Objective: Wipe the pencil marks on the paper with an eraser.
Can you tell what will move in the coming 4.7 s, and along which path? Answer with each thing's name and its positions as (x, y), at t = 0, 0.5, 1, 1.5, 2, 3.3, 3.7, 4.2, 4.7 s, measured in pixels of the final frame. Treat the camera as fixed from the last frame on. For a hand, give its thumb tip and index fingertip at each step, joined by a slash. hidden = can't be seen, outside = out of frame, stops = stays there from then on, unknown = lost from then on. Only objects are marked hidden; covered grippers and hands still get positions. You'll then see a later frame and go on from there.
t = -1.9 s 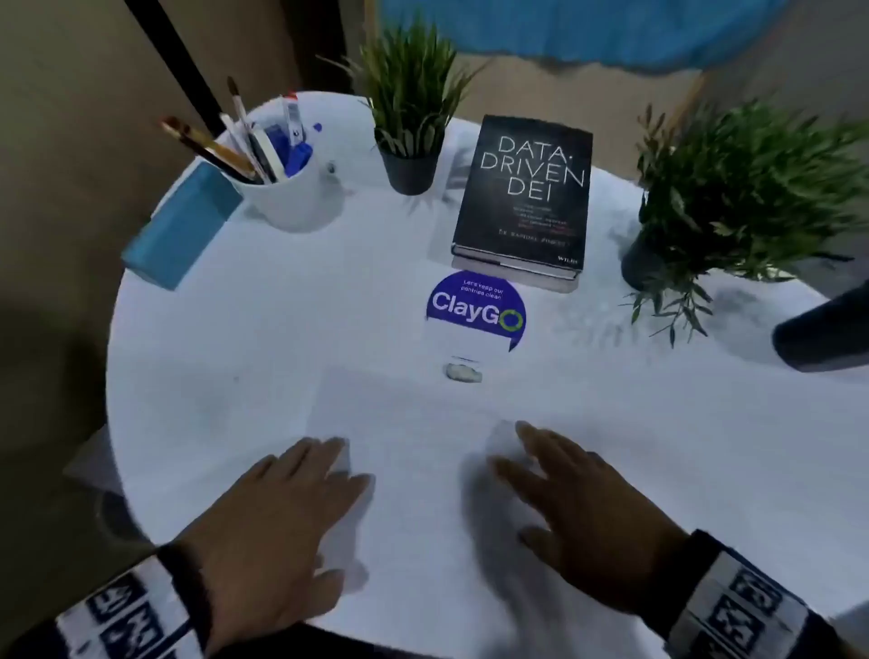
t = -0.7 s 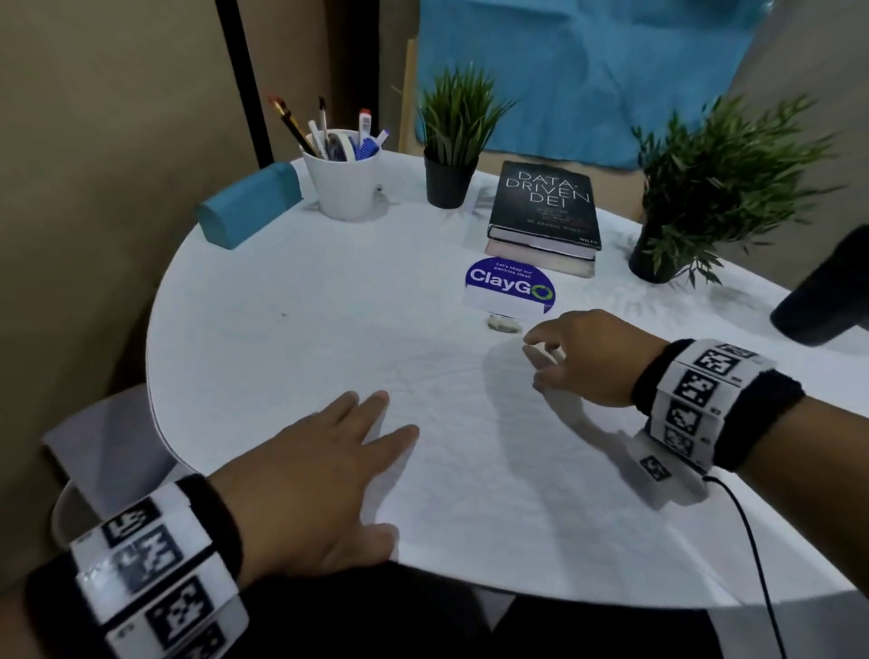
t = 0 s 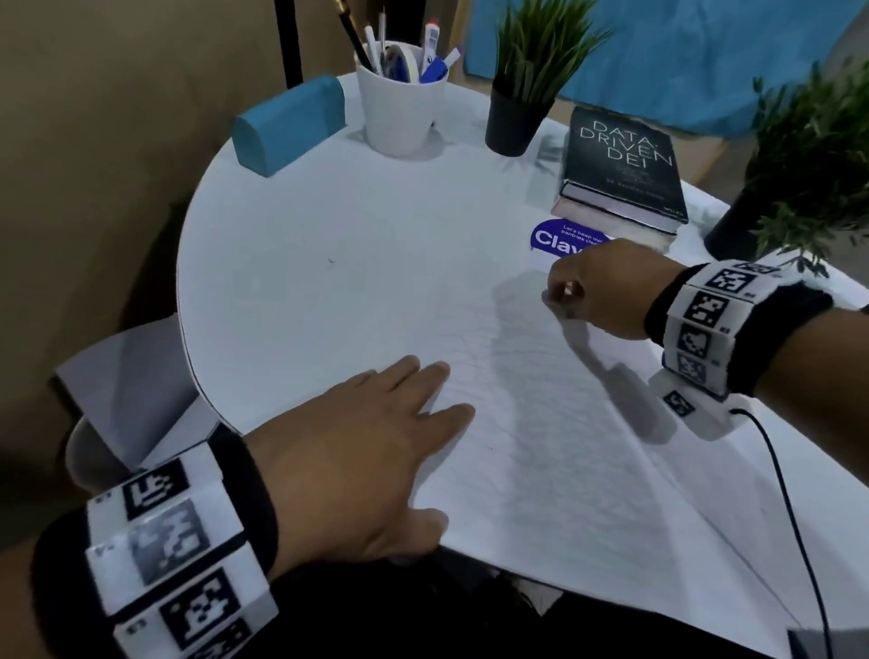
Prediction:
small white eraser: (570, 288) (535, 348) (568, 349) (424, 419) (433, 404) (436, 431) (452, 396) (455, 370) (449, 441)
left hand: (454, 515)/(484, 390) (418, 496)/(453, 369) (429, 633)/(428, 484) (390, 545)/(426, 467) (389, 530)/(413, 487) (374, 552)/(418, 490) (372, 546)/(414, 492) (377, 548)/(421, 485) (377, 549)/(422, 479)
right hand: (559, 302)/(558, 304) (543, 359)/(526, 372) (572, 362)/(559, 366) (438, 424)/(416, 428) (442, 414)/(429, 425) (455, 429)/(432, 440) (467, 398)/(450, 408) (469, 369)/(459, 379) (468, 443)/(453, 453)

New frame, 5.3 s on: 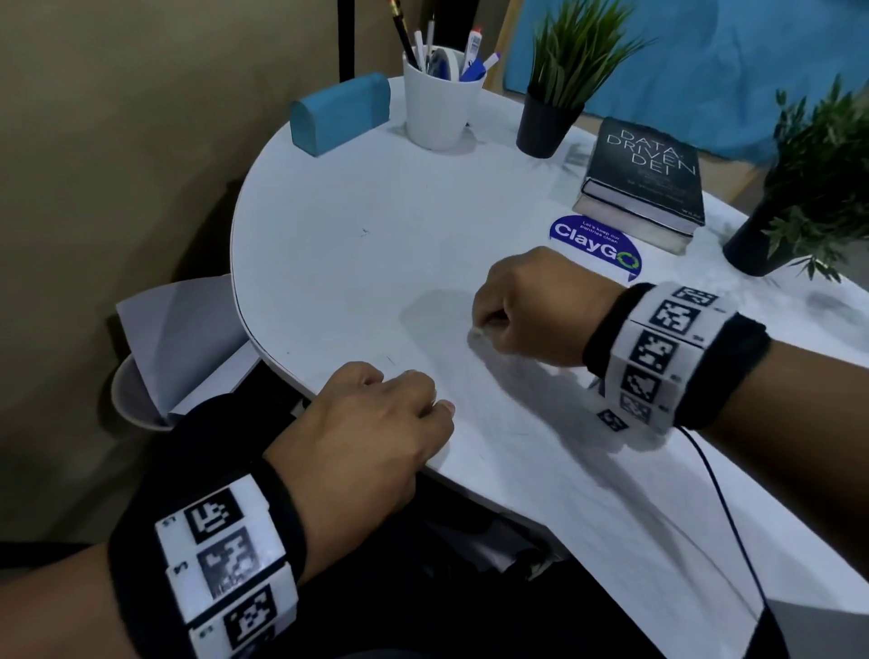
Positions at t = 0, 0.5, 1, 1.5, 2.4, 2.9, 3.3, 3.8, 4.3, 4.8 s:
small white eraser: (478, 330) (461, 353) (458, 366) (481, 319) (458, 334) (469, 307) (493, 317) (476, 314) (496, 299) (505, 309)
left hand: (380, 474)/(424, 424) (447, 477)/(483, 425) (463, 469)/(489, 423) (457, 474)/(491, 431) (450, 465)/(491, 426) (464, 464)/(500, 431) (468, 481)/(505, 437) (465, 486)/(508, 440) (469, 475)/(509, 442) (462, 476)/(509, 445)
right hand: (490, 329)/(483, 338) (472, 346)/(460, 350) (468, 367)/(461, 376) (490, 312)/(485, 321) (471, 327)/(457, 331) (479, 302)/(470, 308) (501, 322)/(491, 321) (486, 309)/(479, 315) (507, 301)/(496, 301) (515, 305)/(503, 309)

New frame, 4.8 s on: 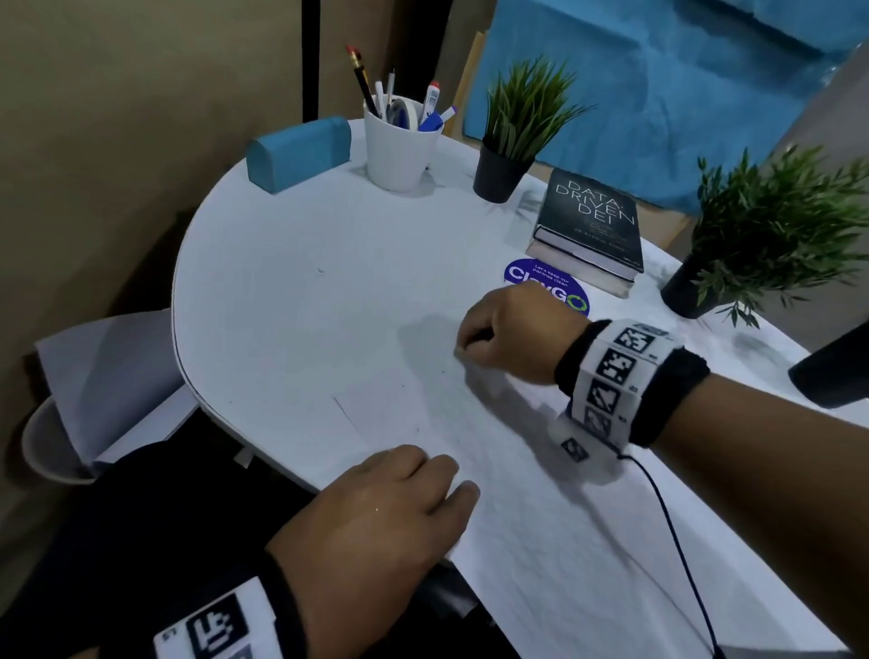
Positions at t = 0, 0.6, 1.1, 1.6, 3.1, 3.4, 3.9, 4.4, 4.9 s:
small white eraser: (460, 353) (474, 330) (445, 382) (471, 355) (484, 350) (471, 362) (461, 403) (498, 339) (467, 367)
left hand: (414, 533)/(464, 496) (410, 542)/(462, 495) (409, 548)/(460, 497) (408, 534)/(454, 499) (403, 530)/(454, 500) (417, 506)/(461, 485) (406, 527)/(463, 485) (417, 529)/(469, 491) (426, 501)/(467, 490)
right hand: (470, 350)/(459, 354) (485, 329)/(475, 331) (460, 379)/(449, 381) (483, 361)/(468, 363) (502, 349)/(486, 353) (481, 363)/(471, 367) (480, 402)/(463, 406) (507, 339)/(501, 344) (481, 365)/(470, 370)

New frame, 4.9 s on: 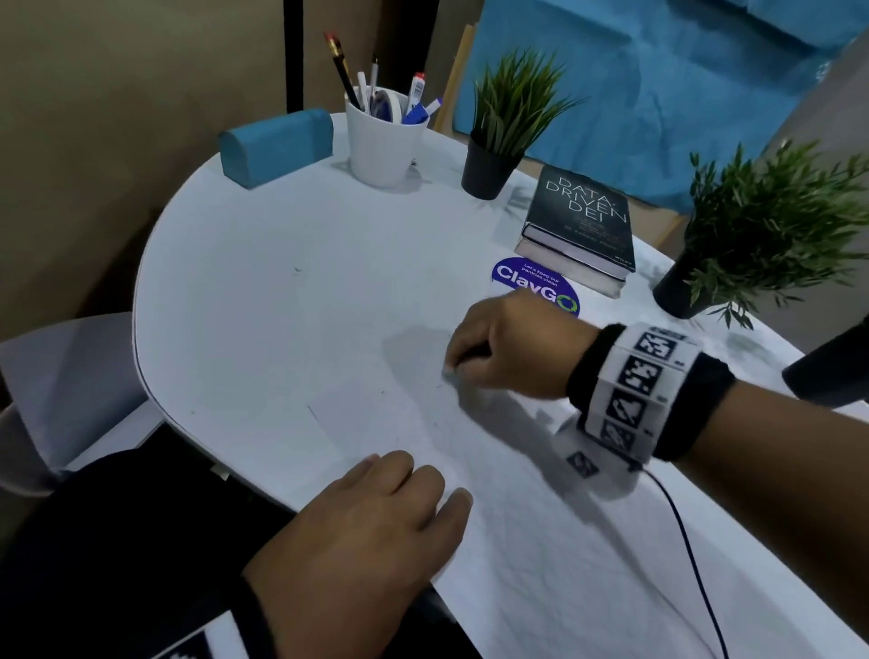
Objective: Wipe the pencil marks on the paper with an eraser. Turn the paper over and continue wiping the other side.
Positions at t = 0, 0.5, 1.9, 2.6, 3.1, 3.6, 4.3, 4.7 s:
small white eraser: (449, 371) (561, 226) hidden hidden hidden hidden (432, 435) (413, 447)
white paper sheet with pencil marks: (523, 505) (523, 505) (583, 374) (590, 337) (631, 312) (586, 530) (566, 560) (566, 560)
left hand: (400, 518)/(449, 502) (397, 564)/(453, 500) (388, 385)/(401, 302) (393, 240)/(329, 139) (396, 223)/(378, 227) (388, 648)/(429, 542) (418, 554)/(455, 512) (418, 539)/(445, 508)
right hand: (465, 370)/(453, 374) (568, 233)/(554, 218) (626, 292)/(684, 286) (621, 242)/(676, 217) unknown

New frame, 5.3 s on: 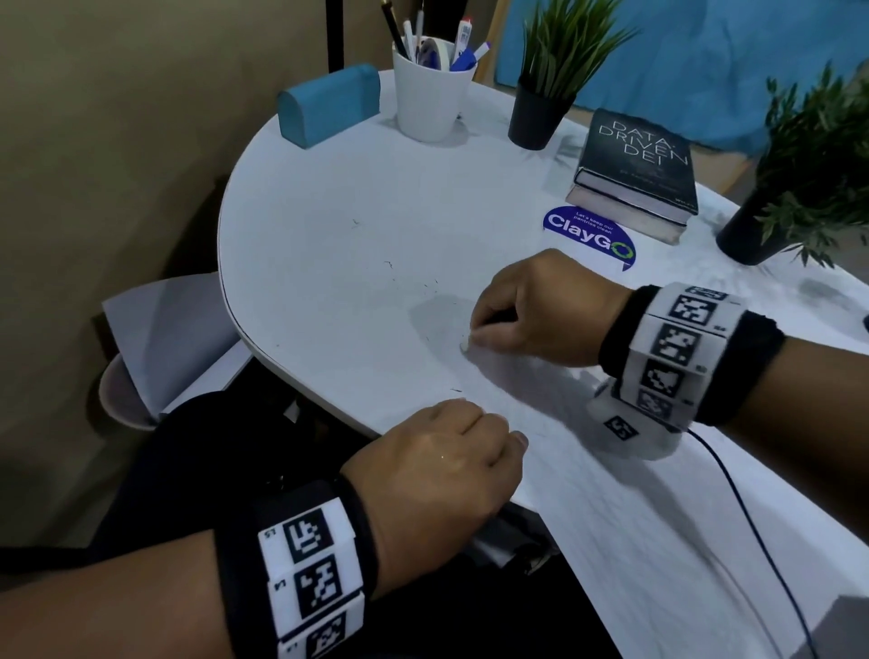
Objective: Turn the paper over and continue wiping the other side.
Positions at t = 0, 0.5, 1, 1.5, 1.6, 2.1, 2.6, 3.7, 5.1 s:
small white eraser: (467, 345) (495, 386) (515, 347) (507, 404) (528, 346) (525, 355) (535, 331) (560, 316) (569, 289)
left hand: (482, 462)/(512, 435) (480, 465)/(509, 436) (482, 466)/(510, 433) (477, 468)/(508, 435) (476, 468)/(508, 433) (480, 473)/(510, 438) (495, 456)/(517, 449) (508, 459)/(531, 442) (521, 438)/(521, 444)
right hand: (472, 336)/(479, 340) (499, 379)/(505, 378) (515, 338)/(528, 343) (510, 401)/(518, 398) (529, 342)/(545, 345) (530, 347)/(541, 351) (538, 327)/(553, 332) (560, 311)/(573, 314) (567, 283)/(583, 291)

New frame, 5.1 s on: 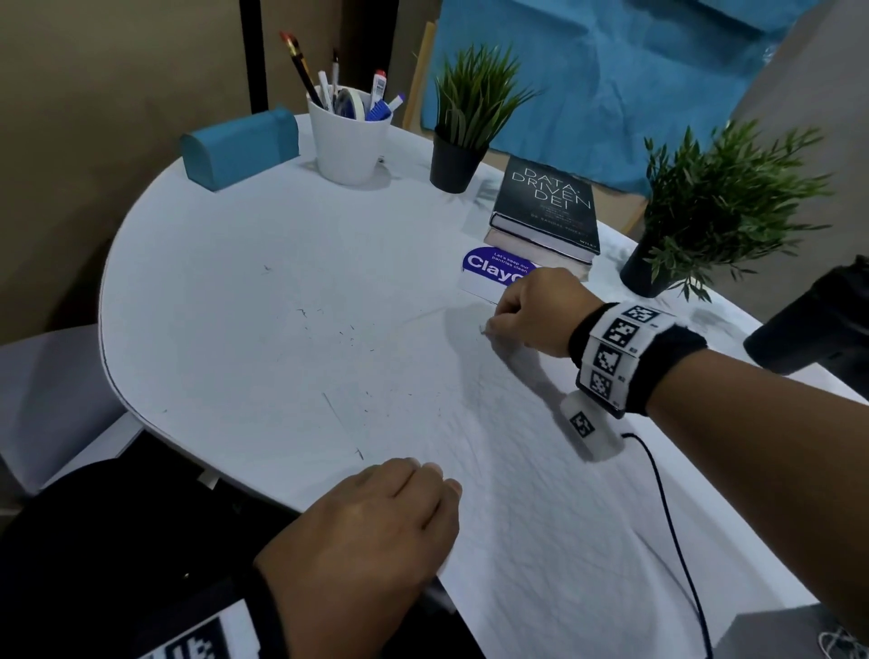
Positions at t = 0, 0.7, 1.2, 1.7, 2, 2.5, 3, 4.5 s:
small white eraser: (485, 329) (496, 333) (479, 367) (503, 348) (500, 344) (452, 373) (479, 361) (498, 362)
left hand: (431, 493)/(439, 495) (408, 518)/(446, 487) (411, 508)/(446, 490) (420, 511)/(447, 494) (412, 521)/(445, 490) (411, 509)/(437, 489) (407, 516)/(441, 491) (413, 508)/(439, 499)
right hand: (483, 323)/(498, 330) (494, 328)/(511, 333) (485, 360)/(495, 365) (500, 339)/(517, 346) (496, 335)/(517, 346) (457, 369)/(476, 374) (482, 356)/(500, 365) (499, 353)/(513, 362)

